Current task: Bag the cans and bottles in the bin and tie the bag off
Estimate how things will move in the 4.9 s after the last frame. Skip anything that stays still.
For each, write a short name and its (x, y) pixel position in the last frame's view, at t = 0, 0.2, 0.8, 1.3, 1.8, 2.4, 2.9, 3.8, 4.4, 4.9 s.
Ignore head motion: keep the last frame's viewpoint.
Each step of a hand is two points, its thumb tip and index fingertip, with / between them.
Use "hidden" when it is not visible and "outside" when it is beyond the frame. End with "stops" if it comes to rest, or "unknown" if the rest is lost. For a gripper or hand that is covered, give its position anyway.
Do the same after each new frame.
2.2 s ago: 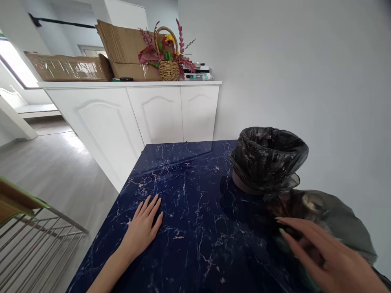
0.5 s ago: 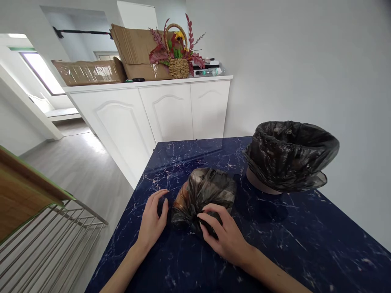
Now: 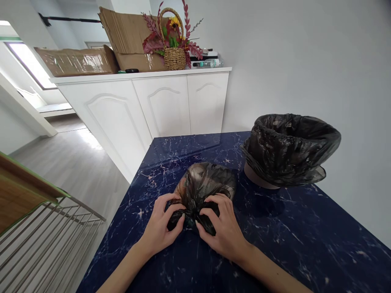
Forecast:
black plastic bag: (205, 191) (204, 192) (201, 197) (200, 195) (198, 193) (190, 195) (186, 204) (196, 210) (195, 213) (197, 218)
orange soda can: hidden hidden hidden hidden hidden hidden (167, 211) (167, 211) (167, 211) (172, 197)
left hand: (180, 214)/(184, 209) (180, 217)/(180, 214) (179, 214)/(175, 220) (178, 210)/(181, 202) (180, 209)/(182, 210) (152, 190)/(152, 192) (152, 192)/(143, 192) (171, 207)/(167, 188) (168, 203)/(172, 193) (172, 198)/(170, 184)
right hand: (201, 220)/(201, 215) (203, 219)/(203, 220) (216, 208)/(216, 209) (211, 214)/(210, 210) (203, 224)/(203, 225) (205, 234)/(204, 242) (194, 286)/(186, 275) outside (202, 241)/(192, 235) (208, 219)/(202, 205)

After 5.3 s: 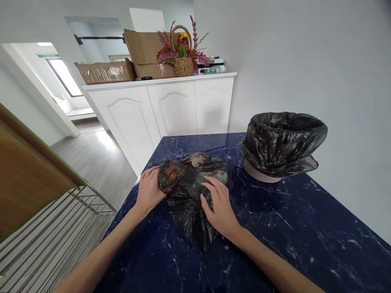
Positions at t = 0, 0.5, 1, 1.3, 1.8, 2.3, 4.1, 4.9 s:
orange soda can: (169, 175) (131, 183) (135, 186) stops
clear bottle with teal cap: hidden hidden (198, 192) (198, 192) (198, 192) (198, 192) (105, 203) (118, 194)
left hand: (170, 184)/(166, 171) (133, 179)/(119, 171) (141, 180)/(128, 173) (142, 187)/(134, 177) (187, 228)/(186, 233) (193, 226)/(197, 226) (91, 185)/(82, 176) (116, 196)/(105, 186)
right hand: (203, 196)/(200, 185) (203, 198)/(200, 187) (214, 188)/(211, 178) (223, 180)/(221, 173) (222, 180)/(222, 172) (222, 180)/(222, 172) (217, 183)/(220, 174) (217, 182)/(221, 174)

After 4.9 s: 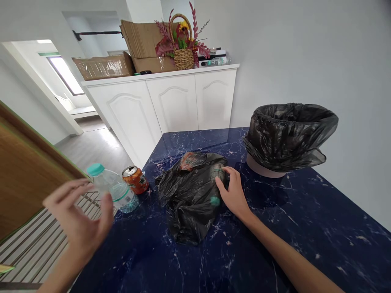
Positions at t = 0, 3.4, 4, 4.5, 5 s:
black plastic bag: (189, 194) (187, 190) (191, 191) (195, 191) (197, 172)
left hand: (114, 191)/(101, 182) (125, 233)/(134, 226) (165, 216)/(173, 214) (181, 189)/(186, 188) (192, 168)/(189, 164)
right hand: (218, 178)/(222, 169) (190, 212)/(182, 200) (199, 197)/(201, 198) (221, 189)/(220, 191) (229, 170)/(222, 171)

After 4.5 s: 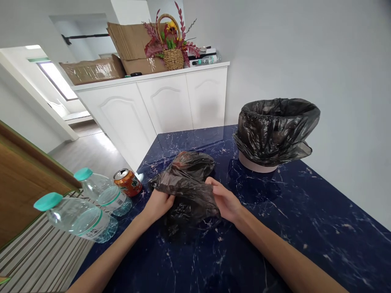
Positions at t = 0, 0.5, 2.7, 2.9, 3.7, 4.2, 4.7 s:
black plastic bag: (186, 191) (189, 172) (188, 190) (188, 191) (210, 200) (219, 253) (245, 262)
orange soda can: (184, 161) (183, 164) (72, 260) stops
left hand: (173, 190)/(179, 188) (185, 168)/(181, 164) unknown
right hand: (208, 188)/(209, 190) (218, 169)/(211, 170) (220, 172)/(219, 171) (221, 174)/(218, 172) (242, 198)/(247, 177) (291, 190)/(283, 168) (340, 222)/(337, 182)

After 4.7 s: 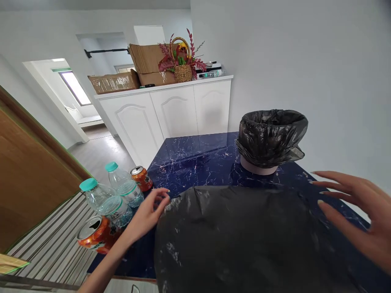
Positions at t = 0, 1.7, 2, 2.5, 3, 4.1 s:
black plastic bag: (241, 240) (210, 219) (211, 220) (212, 220) (212, 218) (200, 211)
left hand: (172, 198)/(170, 194) (181, 222)/(185, 198) (179, 220)/(181, 196) (173, 244)/(179, 212) (158, 236)/(163, 239) (172, 227)/(180, 207)
right hand: (316, 205)/(315, 175) (208, 284)/(197, 249) unknown

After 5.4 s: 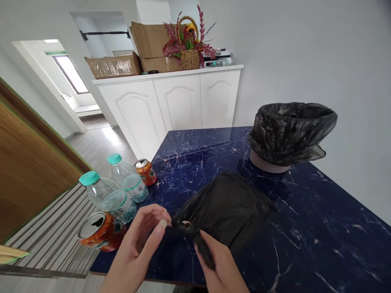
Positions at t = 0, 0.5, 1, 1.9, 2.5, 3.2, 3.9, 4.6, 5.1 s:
black plastic bag: (223, 213) (229, 209) (229, 204) (231, 217) (231, 219) (240, 227) (276, 210) (309, 195) (309, 195)
left hand: (162, 220)/(164, 217) (221, 231)/(225, 207) (220, 231)/(227, 206) (220, 217)/(236, 203) (223, 225)/(232, 203) (198, 236)/(202, 208) (192, 239)/(195, 212) (193, 231)/(195, 204) (193, 224)/(194, 200)
right hand: (203, 254)/(195, 222) (238, 190)/(252, 169) (237, 239)/(222, 223) (237, 224)/(229, 204) (243, 231)/(233, 206) (259, 228)/(265, 224) unknown

